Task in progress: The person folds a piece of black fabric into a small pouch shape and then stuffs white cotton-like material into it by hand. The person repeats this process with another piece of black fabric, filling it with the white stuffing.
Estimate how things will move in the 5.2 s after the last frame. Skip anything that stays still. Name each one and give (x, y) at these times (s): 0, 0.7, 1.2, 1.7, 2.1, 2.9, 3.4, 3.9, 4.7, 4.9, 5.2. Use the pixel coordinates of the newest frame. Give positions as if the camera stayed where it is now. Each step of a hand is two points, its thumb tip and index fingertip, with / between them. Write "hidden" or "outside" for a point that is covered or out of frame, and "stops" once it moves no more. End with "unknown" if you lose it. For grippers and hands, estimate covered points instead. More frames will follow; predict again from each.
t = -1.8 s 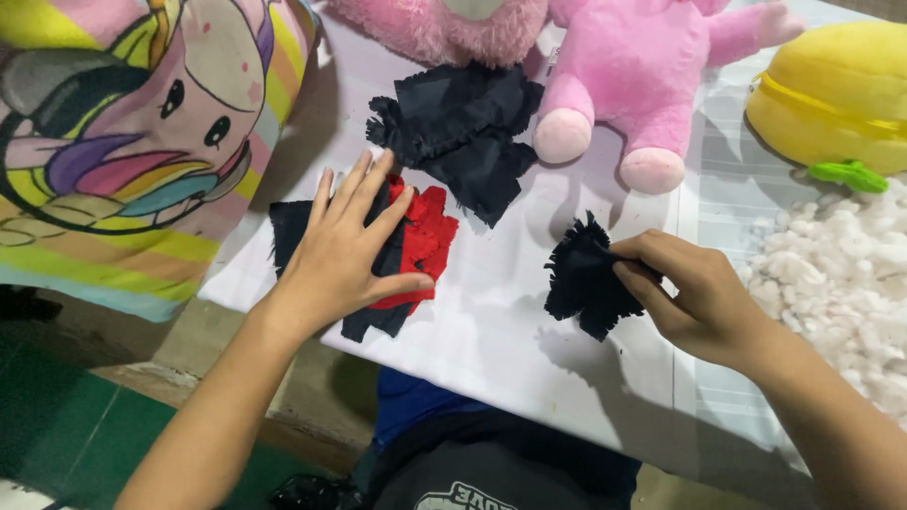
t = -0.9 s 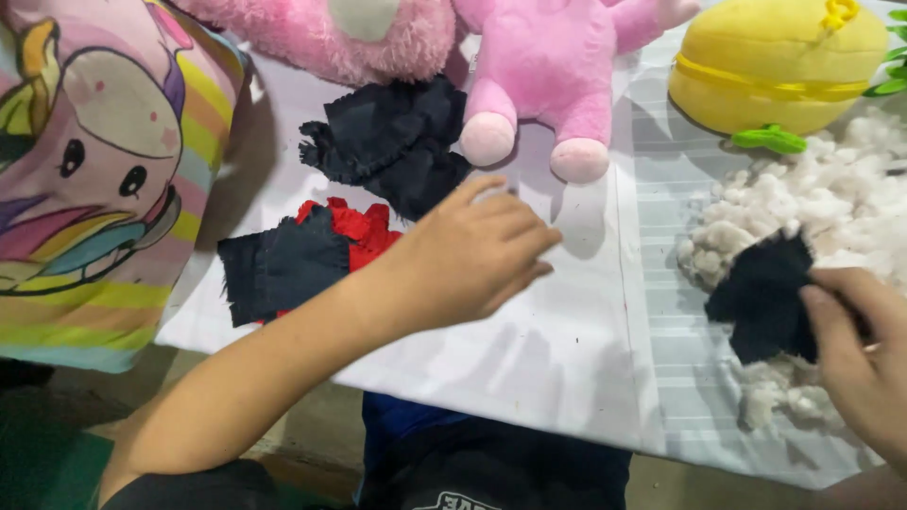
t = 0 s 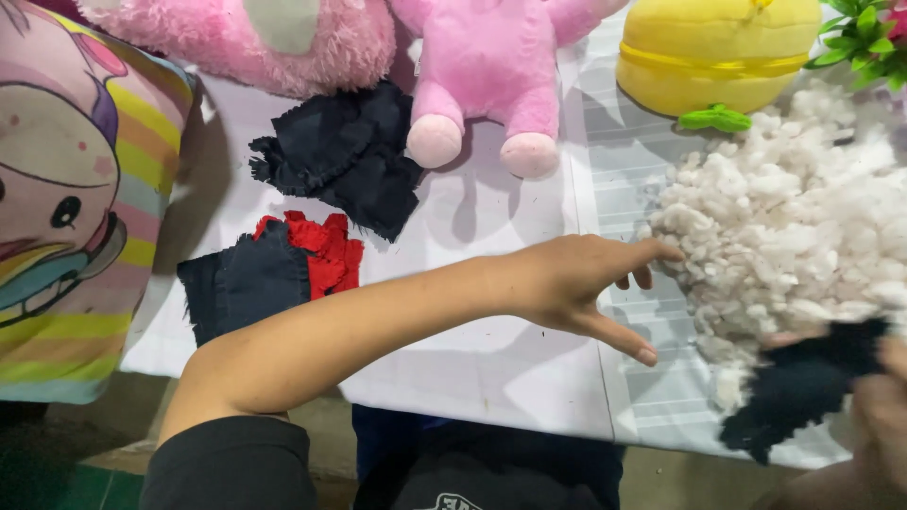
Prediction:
small frayed black fabric pouch: (802, 382) (727, 320) (729, 306) (669, 304) (668, 307) (639, 263) (652, 213) (606, 225) (603, 238) (596, 240) (593, 238)
left hand: (643, 360)/(680, 262) (619, 272)/(636, 259) (621, 269)/(639, 259) (587, 238)/(617, 234) (586, 238)/(602, 233) (581, 221)/(599, 211) (605, 228)/(596, 185) (596, 239)/(604, 213) (599, 242)/(589, 234) (601, 252)/(603, 226) (600, 250)/(600, 235)
right hand: (838, 378)/(834, 346) (770, 314)/(761, 295) (770, 295)/(755, 282) (714, 280)/(690, 255) (689, 278)/(688, 278) (670, 250)/(654, 242) (699, 200)/(689, 194) (625, 245)/(633, 229) stops

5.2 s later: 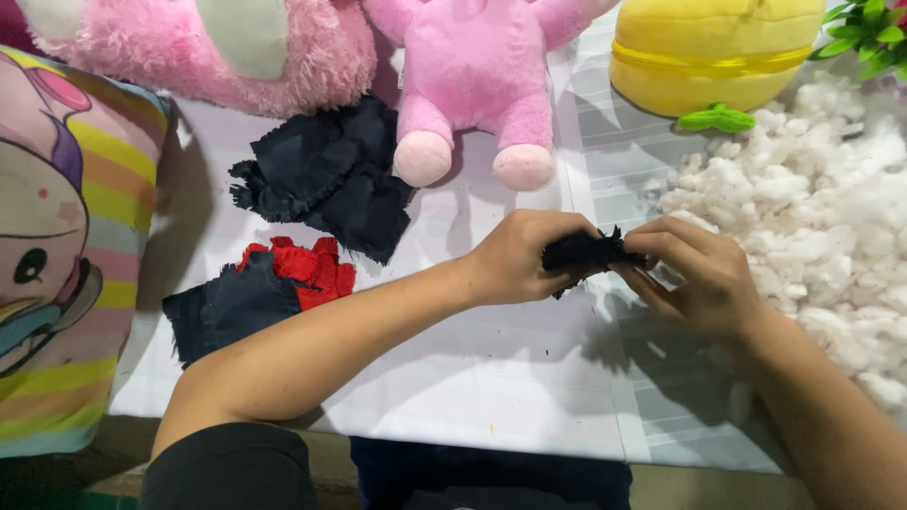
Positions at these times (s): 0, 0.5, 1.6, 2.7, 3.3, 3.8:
small frayed black fabric pouch: (587, 255) (594, 252) (601, 272) (591, 278) (576, 284) (587, 275)
small white stuffing tuft: hidden hidden hidden (615, 255) (613, 265) (671, 211)
right hand: (617, 263)/(625, 249) (622, 262)/(632, 247) (628, 265)/(636, 264) (622, 261)/(614, 249) (613, 270)/(605, 255) (667, 218)/(670, 212)

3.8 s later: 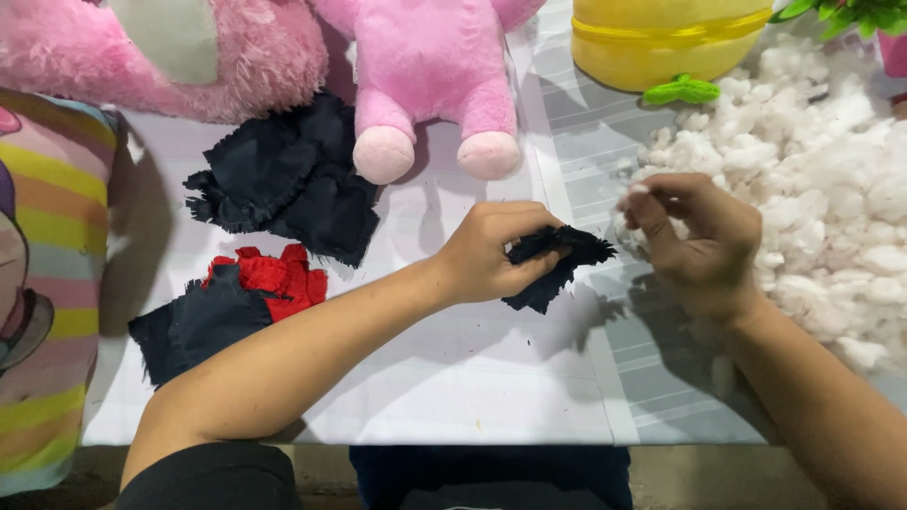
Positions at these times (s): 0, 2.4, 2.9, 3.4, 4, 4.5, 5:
small frayed black fabric pouch: (558, 262) (570, 240) (579, 256) (558, 255) (553, 258) (554, 268) (561, 279)
right hand: (634, 198)/(636, 191) (599, 228)/(603, 214) (605, 236)/(599, 217) (584, 242)/(580, 222) (582, 236)/(579, 229) (584, 246)/(573, 244) (584, 252)/(572, 249)

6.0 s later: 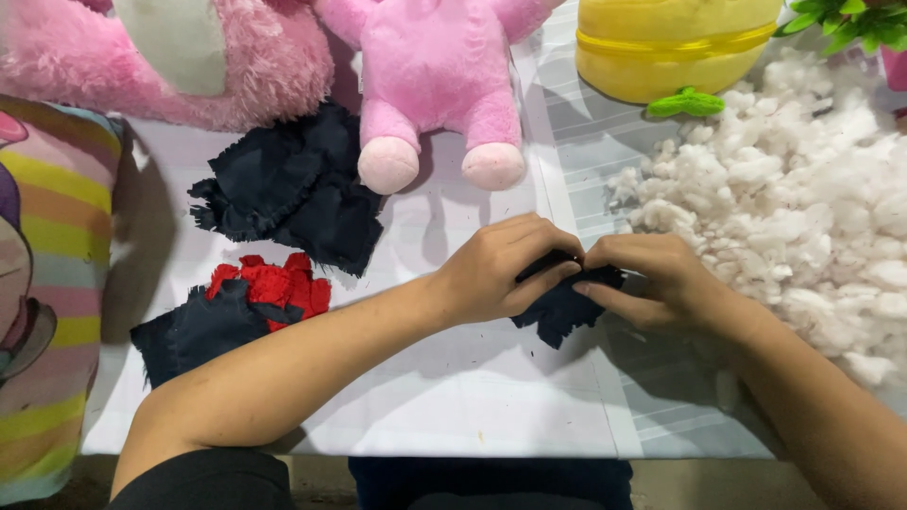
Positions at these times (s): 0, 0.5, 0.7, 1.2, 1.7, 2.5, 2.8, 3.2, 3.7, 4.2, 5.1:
small frayed black fabric pouch: (565, 299) (569, 279) (572, 267) (576, 271) (574, 281) (570, 259) (576, 259) (568, 254) (568, 261) stops
left hand: (576, 261)/(583, 249) (585, 270)/(597, 219) (587, 271)/(604, 217) (580, 263)/(601, 236) (574, 258)/(589, 246) (577, 270)/(575, 206) (566, 264)/(576, 223) (565, 265)/(573, 231) (568, 261)/(571, 246) (570, 264)/(572, 248) (563, 258)/(562, 266)
right hand: (582, 284)/(574, 273) (590, 275)/(594, 261) (600, 264)/(602, 257) (594, 271)/(595, 264) (589, 275)/(590, 265) (599, 261)/(600, 256) (596, 263)/(599, 255) (601, 258)/(595, 237) (591, 254)/(596, 223) (588, 253)/(594, 235) (590, 249)/(587, 228)

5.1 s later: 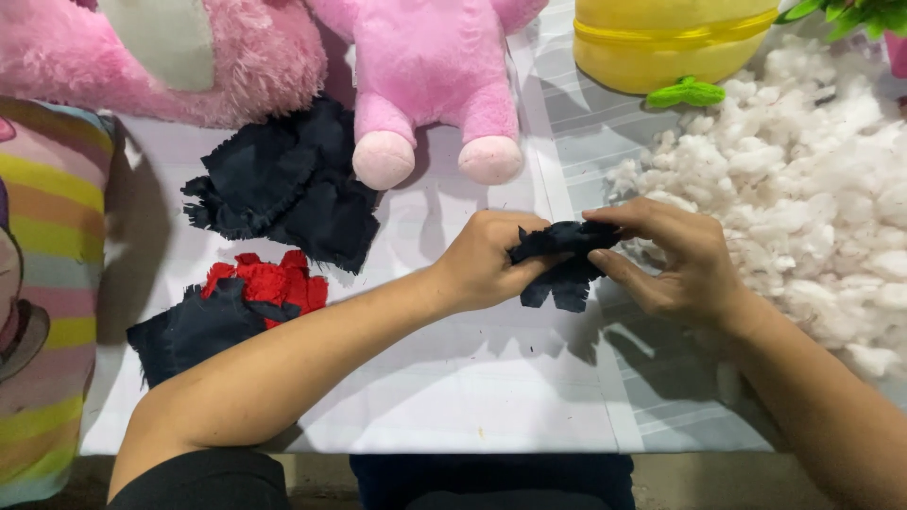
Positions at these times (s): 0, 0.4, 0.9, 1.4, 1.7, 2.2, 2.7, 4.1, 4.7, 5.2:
small frayed black fabric pouch: (563, 259) (564, 260) (562, 260) (562, 260) (566, 257) (563, 273) (563, 269) (571, 276) stops
small white stuffing tuft: hidden hidden hidden (587, 240) (578, 235) hidden hidden hidden (576, 258) (582, 241)
left hand: (561, 253)/(560, 260) (560, 245)/(564, 240) (560, 244)/(560, 252) (563, 247)/(577, 238) (561, 239)/(578, 225) (563, 252)/(564, 243) (554, 240)/(571, 232) (571, 257)/(569, 252) (557, 251)/(575, 244) (561, 244)/(574, 243)
right hand: (587, 243)/(585, 222) (593, 242)/(602, 241) (594, 236)/(595, 234) (598, 244)/(590, 232) (594, 241)/(590, 241) (589, 249)/(585, 247) (594, 249)/(586, 245) (591, 250)/(581, 253) (589, 259)/(579, 252) (591, 259)/(586, 264)

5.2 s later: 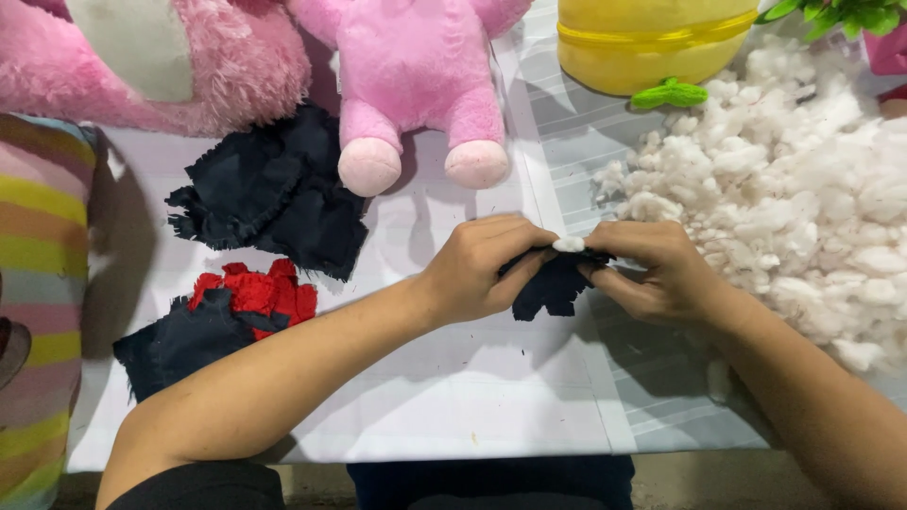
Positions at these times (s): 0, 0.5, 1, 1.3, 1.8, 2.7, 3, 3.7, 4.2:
small frayed black fabric pouch: (554, 280) (549, 277) (548, 287) (555, 291) (569, 294) (607, 242) (633, 241) (582, 309) (663, 264)
small white stuffing tuft: (568, 244) (563, 246) (558, 249) (553, 259) (546, 257) (550, 237) (548, 240) (550, 264) (690, 214)
left hand: (548, 248)/(561, 247) (548, 244)/(555, 245) (549, 253)/(575, 232) (550, 257)/(573, 243) (554, 262)/(573, 246) (548, 242)/(559, 232) (554, 240)/(551, 235) (550, 261)/(552, 257) (559, 272)/(571, 243)
right hand: (579, 262)/(573, 267) (578, 261)/(572, 264) (579, 261)/(571, 261) (577, 266)/(568, 253) (575, 266)/(565, 260) (616, 224)/(611, 210) (672, 236)/(641, 231) (557, 264)/(547, 252) (662, 204)/(696, 213)

